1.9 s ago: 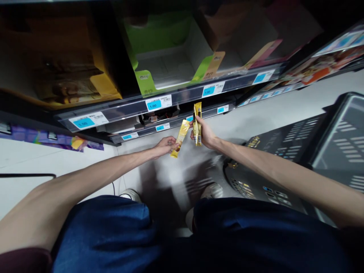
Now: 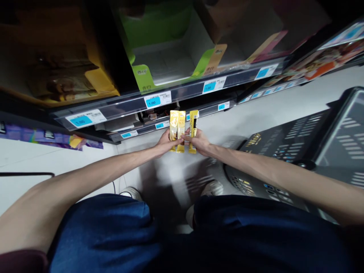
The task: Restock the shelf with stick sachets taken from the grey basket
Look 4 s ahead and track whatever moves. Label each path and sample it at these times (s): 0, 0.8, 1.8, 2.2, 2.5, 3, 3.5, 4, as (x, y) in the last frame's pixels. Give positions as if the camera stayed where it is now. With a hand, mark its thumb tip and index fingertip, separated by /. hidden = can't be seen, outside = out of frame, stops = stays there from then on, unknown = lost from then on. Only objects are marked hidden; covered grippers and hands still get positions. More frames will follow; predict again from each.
yellow stick sachet: (193, 130) (191, 130) (185, 133) (184, 130) stops
right hand: (180, 136)/(188, 132) (187, 125)/(186, 130) (182, 135)/(188, 130) (182, 131)/(184, 129) stops

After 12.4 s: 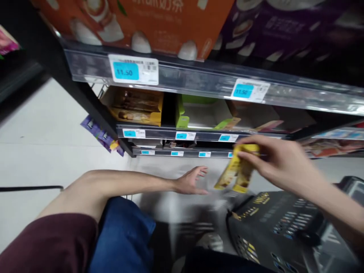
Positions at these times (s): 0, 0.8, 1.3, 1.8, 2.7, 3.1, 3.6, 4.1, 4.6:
yellow stick sachet: (229, 171) (186, 167) (183, 162) (185, 164) (187, 166) (186, 162) stops
yellow stick sachet: (243, 170) (192, 169) (190, 156) (192, 160) (194, 165) (193, 162) stops
left hand: (209, 192)/(207, 168) (188, 182)/(190, 179) (190, 168)/(186, 172) (193, 171)/(191, 172) (196, 171)/(193, 172) (196, 172)/(193, 170) (195, 173)/(191, 171) (195, 170)/(192, 167) (194, 168)/(191, 164)
right hand: (243, 158)/(239, 152) (190, 158)/(190, 151) (190, 163)/(191, 159) (190, 166)/(191, 162) (192, 158)/(195, 160) (192, 155)/(197, 159) (191, 158)/(195, 162) (191, 161)/(191, 160) (189, 162)/(190, 160)

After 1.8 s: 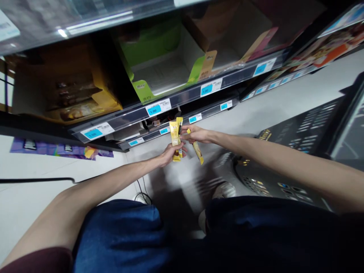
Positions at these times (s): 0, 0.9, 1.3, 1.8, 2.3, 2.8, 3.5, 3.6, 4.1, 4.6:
yellow stick sachet: (175, 140) (178, 141) (176, 138) (173, 138) (173, 136) (174, 136) (177, 130) (176, 130) (178, 131) (181, 138)
yellow stick sachet: (180, 133) (184, 137) (182, 134) (182, 134) (182, 131) (183, 133) (187, 135) (187, 135) (188, 137) (190, 123)
yellow stick sachet: (197, 149) (200, 143) (198, 141) (199, 142) (198, 143) (198, 144) (197, 148) (196, 148) (199, 148) (197, 139)
left hand: (185, 143)/(185, 145) (187, 142)/(187, 144) (188, 144)/(186, 142) (188, 145)/(184, 143) (187, 142)/(183, 139) (185, 140)/(182, 137) (178, 130)/(179, 130) (178, 129)/(179, 129) (182, 138)/(179, 132) (185, 145)/(180, 140)
right hand: (179, 140)/(180, 136) (179, 131)/(184, 131) (178, 127)/(186, 129) (177, 132)/(184, 134) (178, 135)/(179, 133) (178, 136)/(180, 133) (179, 132)/(181, 135) (178, 135)/(180, 135) (178, 139)/(180, 137) (182, 125)/(183, 123)

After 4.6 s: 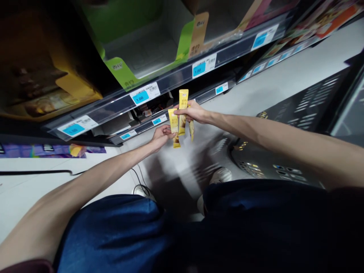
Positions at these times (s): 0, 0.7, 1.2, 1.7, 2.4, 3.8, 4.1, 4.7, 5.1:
yellow stick sachet: (183, 111) (185, 114) (185, 115) (185, 115) (186, 114) (184, 134) (182, 133) (182, 132) (185, 129)
yellow stick sachet: (191, 127) (197, 126) (198, 127) (199, 127) (199, 126) (190, 146) (186, 144) (186, 140) (187, 139)
left hand: (179, 135)/(174, 129) (182, 139)/(177, 133) (181, 141)/(175, 135) (181, 141)/(170, 134) (175, 138)/(170, 133) (172, 127)/(174, 122) (171, 127)/(174, 122) (165, 124)/(169, 122) (165, 123)/(169, 121)
right hand: (174, 113)/(175, 111) (176, 120)/(182, 119) (176, 120)/(183, 119) (177, 120)/(183, 119) (177, 116)/(182, 116) (174, 121)/(179, 128) (171, 126)/(177, 128) (174, 123)/(180, 126) (177, 120)/(184, 125)

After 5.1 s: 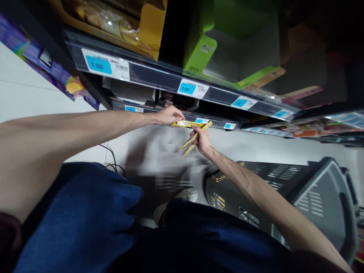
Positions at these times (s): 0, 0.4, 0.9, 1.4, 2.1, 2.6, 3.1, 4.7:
yellow stick sachet: (188, 124) (189, 123) (191, 122) (199, 117) (207, 120) (207, 120) (199, 118) hidden
yellow stick sachet: (193, 138) (197, 136) (202, 135) (202, 133) (196, 135) (197, 136) (187, 135) (176, 145)
yellow stick sachet: (189, 148) (191, 146) (196, 144) (195, 145) (190, 147) (190, 148) (185, 149) (184, 159)
left hand: (180, 122)/(184, 123) (182, 121)/(185, 121) (184, 121)/(184, 121) (187, 123)/(191, 115) (191, 130)/(194, 122) (190, 129)/(193, 122) (184, 130)/(182, 119) unknown
right hand: (192, 126)/(194, 134) (197, 125)/(198, 131) (203, 123)/(201, 127) (203, 119)/(201, 125) (192, 123)/(195, 129) (191, 124)/(194, 130) (182, 127)/(183, 131) (169, 137)/(170, 139)

